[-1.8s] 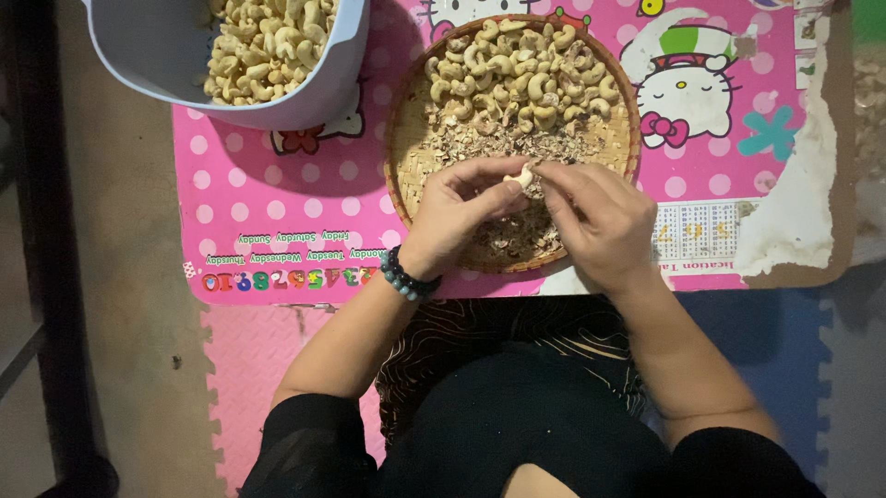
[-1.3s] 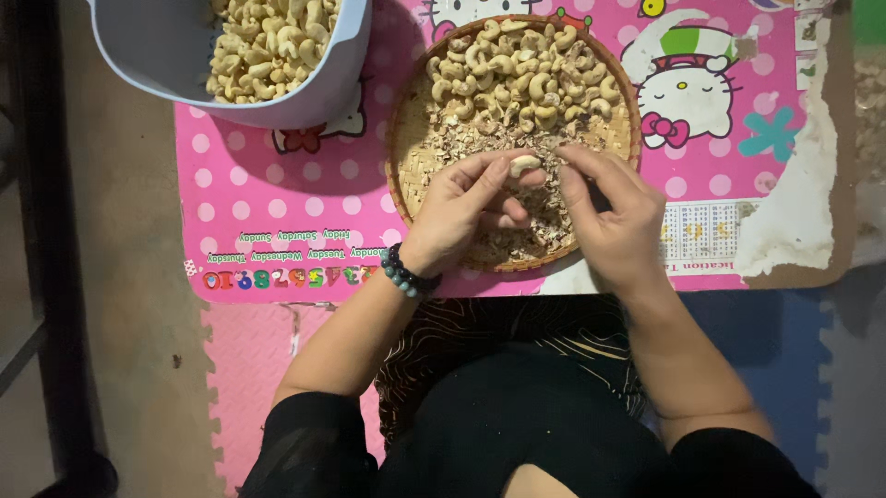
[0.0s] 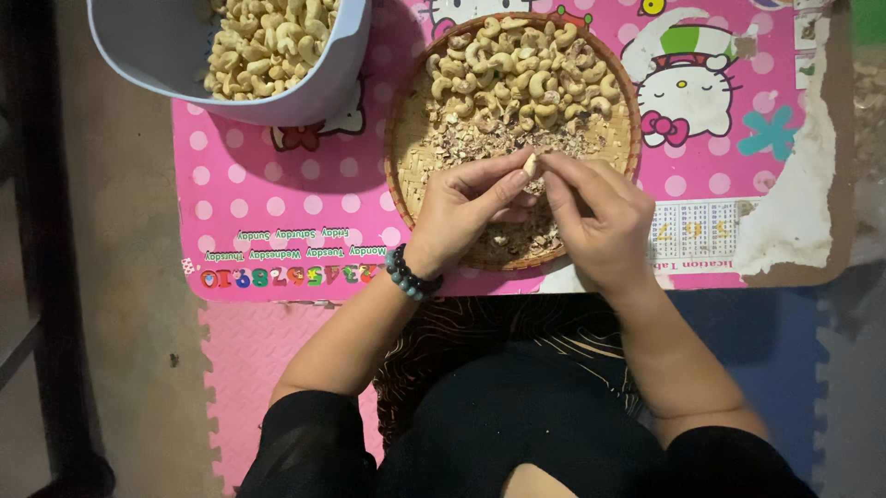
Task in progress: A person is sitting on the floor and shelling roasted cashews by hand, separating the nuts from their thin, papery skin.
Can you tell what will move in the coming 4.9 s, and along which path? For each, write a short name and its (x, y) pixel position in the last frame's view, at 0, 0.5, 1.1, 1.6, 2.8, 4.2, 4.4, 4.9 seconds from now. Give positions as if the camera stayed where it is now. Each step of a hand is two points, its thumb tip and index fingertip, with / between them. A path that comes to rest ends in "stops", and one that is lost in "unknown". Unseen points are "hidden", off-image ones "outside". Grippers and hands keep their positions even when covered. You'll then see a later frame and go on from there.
left hand: (526, 174)/(528, 147) (526, 174)/(531, 150) (523, 172)/(529, 148) (526, 176)/(531, 155) outside/(233, 12) (529, 166)/(529, 143) (529, 168)/(532, 149) (524, 175)/(532, 163)
right hand: (548, 171)/(539, 152) (557, 165)/(545, 148) (551, 166)/(542, 152) (544, 171)/(538, 156) (599, 167)/(594, 153) (554, 163)/(546, 143) (544, 169)/(539, 149) (541, 172)/(533, 160)

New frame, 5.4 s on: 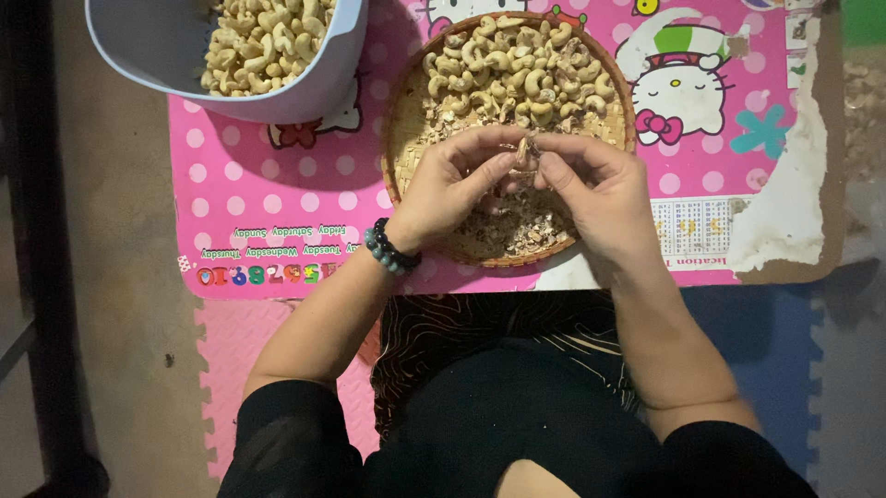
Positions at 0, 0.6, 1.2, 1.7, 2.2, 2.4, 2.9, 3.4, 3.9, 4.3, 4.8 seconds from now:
cashew nut with papery skin: (525, 149) (514, 143) (513, 150) (523, 144) (512, 144) (509, 145) (505, 149) (508, 152) (508, 154) (507, 154) (508, 146)
right hand: (537, 158)/(529, 141) (526, 171)/(522, 148) (533, 166)/(526, 154) (537, 165)/(532, 139) (533, 166)/(523, 147) (535, 165)/(523, 147) (528, 165)/(516, 150) (529, 166)/(519, 153) (527, 173)/(517, 156) (530, 172)/(521, 157) (550, 158)/(545, 127)

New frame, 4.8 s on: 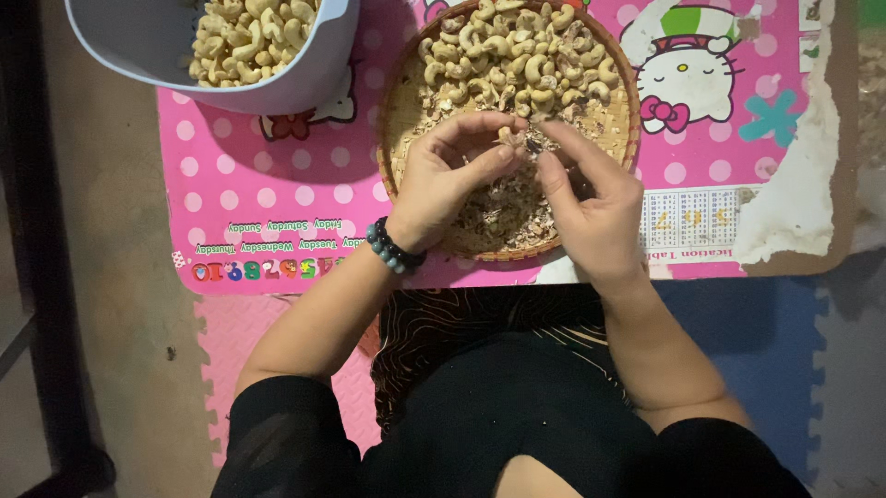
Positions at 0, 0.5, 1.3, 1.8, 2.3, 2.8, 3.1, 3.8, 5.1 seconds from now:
right hand: (551, 149)/(545, 117) (532, 156)/(524, 134) (528, 156)/(518, 140) (536, 150)/(520, 142) (550, 144)/(538, 125) (537, 160)/(523, 144) (537, 156)/(520, 142) (547, 153)/(531, 143) (558, 146)/(545, 127)

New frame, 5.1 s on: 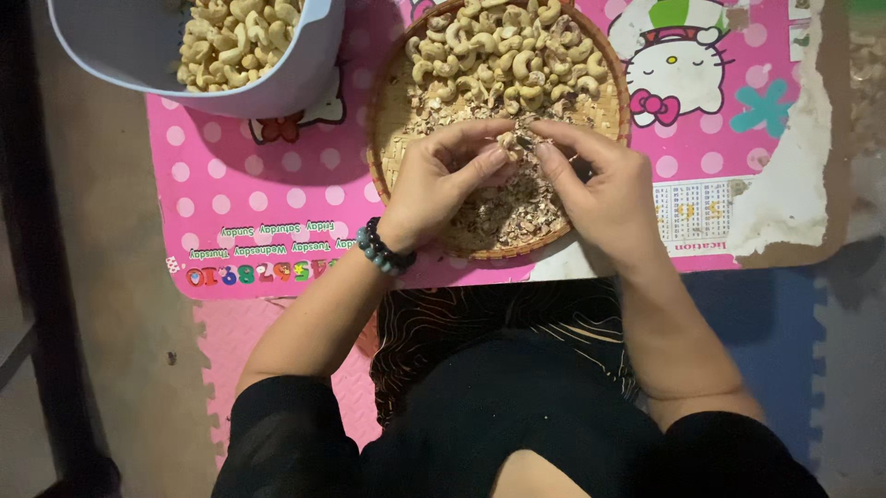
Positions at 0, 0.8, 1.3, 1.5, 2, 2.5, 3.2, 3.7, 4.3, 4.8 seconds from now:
left hand: (507, 153)/(510, 120) (504, 153)/(502, 133) (504, 150)/(494, 120) (505, 154)/(496, 122) (505, 157)/(497, 129) (503, 151)/(492, 124) (499, 156)/(504, 133) (500, 152)/(509, 129) (499, 150)/(511, 138) (498, 144)/(501, 126)
right hand: (547, 142)/(533, 123) (526, 147)/(510, 132) (529, 146)/(519, 120) (519, 151)/(506, 129) (518, 147)/(509, 134) (520, 149)/(507, 128) (517, 154)/(509, 141) (540, 145)/(521, 135) (527, 157)/(513, 144) (533, 146)/(511, 130)

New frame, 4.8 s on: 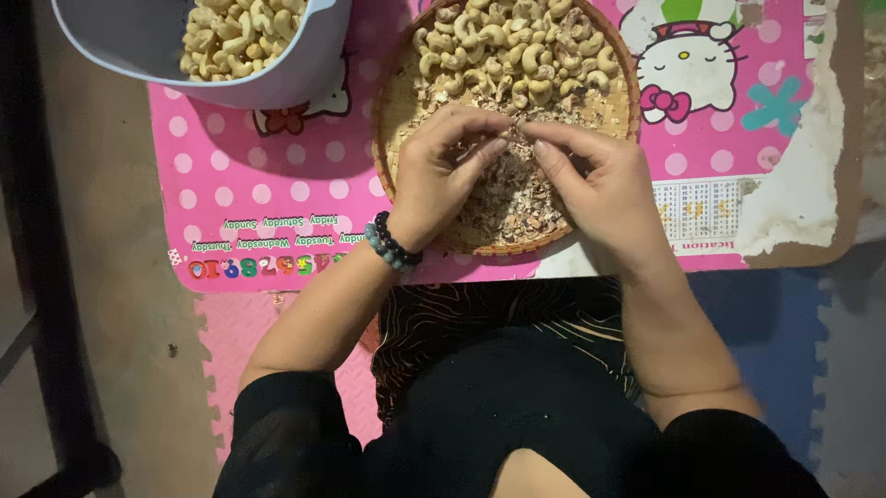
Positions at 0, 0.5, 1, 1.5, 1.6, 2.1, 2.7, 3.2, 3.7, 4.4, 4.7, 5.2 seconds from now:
cashew nut with papery skin: hidden hidden (504, 142) (502, 122) (501, 125) (502, 122) (501, 124) (506, 126) (504, 127) stops
left hand: (506, 139)/(510, 120) (505, 145)/(519, 136) (501, 130)/(508, 109) (490, 117)/(507, 107) (492, 120)/(506, 117) (501, 132)/(499, 100) (508, 136)/(500, 108) (512, 140)/(503, 106) (508, 139)/(501, 108) (516, 150)/(507, 109) stops
right hand: (542, 141)/(520, 125) (536, 149)/(520, 142) (529, 147)/(516, 125) (525, 143)/(515, 121) (522, 145)/(511, 125) (528, 141)/(514, 123) (524, 142)/(512, 125) (528, 141)/(517, 123) (525, 145)/(515, 130) (531, 142)/(519, 128) (525, 148)/(515, 131) (524, 148)/(514, 138)

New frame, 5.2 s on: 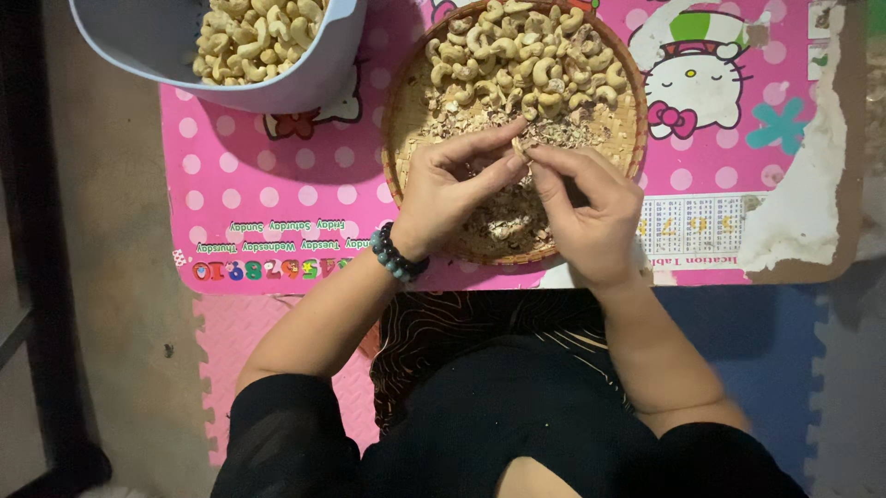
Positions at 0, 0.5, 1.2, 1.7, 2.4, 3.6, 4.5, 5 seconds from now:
left hand: (523, 161)/(519, 119) (521, 163)/(522, 125) (523, 159)/(510, 124) (520, 162)/(506, 133) (517, 155)/(511, 115) (507, 144)/(515, 121) (514, 152)/(519, 116) (509, 145)/(522, 115)
right hand: (534, 160)/(525, 150) (542, 164)/(533, 155) (533, 165)/(524, 147) (537, 163)/(527, 150) (539, 159)/(525, 139) (556, 152)/(541, 135) (548, 155)/(544, 131) (551, 159)/(559, 130)

